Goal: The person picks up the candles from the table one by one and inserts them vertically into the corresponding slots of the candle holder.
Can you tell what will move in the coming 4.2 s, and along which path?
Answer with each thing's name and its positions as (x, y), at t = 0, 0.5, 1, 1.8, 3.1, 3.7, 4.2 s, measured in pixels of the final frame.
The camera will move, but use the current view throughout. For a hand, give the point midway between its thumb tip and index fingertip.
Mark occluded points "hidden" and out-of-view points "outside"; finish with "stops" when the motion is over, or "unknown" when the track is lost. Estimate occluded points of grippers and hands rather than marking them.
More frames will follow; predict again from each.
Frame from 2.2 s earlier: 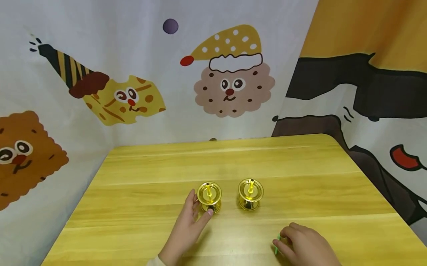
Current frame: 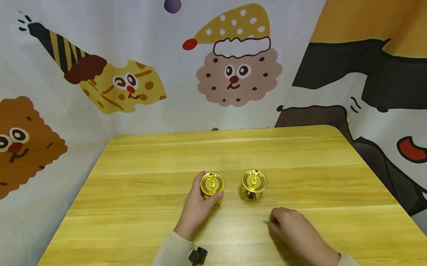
thin green candle: (270, 220) (254, 216) (234, 202) (217, 174) (211, 170) stops
right hand: (272, 226) (252, 223) (233, 209) (216, 179) (210, 175) (219, 181) (232, 191)

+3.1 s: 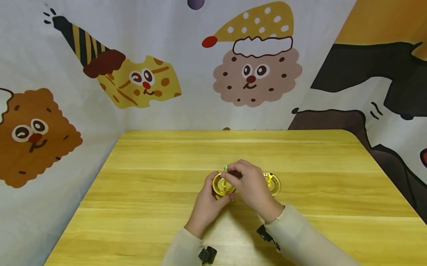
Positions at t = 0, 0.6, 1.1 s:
left hand: (227, 183) (220, 188) (227, 205)
right hand: (225, 176) (234, 182) (247, 193)

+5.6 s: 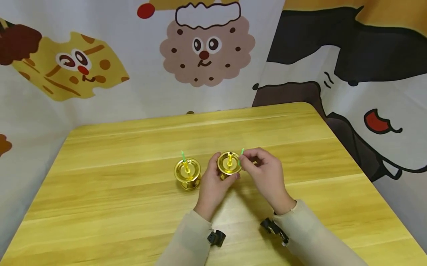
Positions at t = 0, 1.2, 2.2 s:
thin green candle: (241, 157) (231, 150) (230, 154)
right hand: (241, 157) (232, 151) (232, 154)

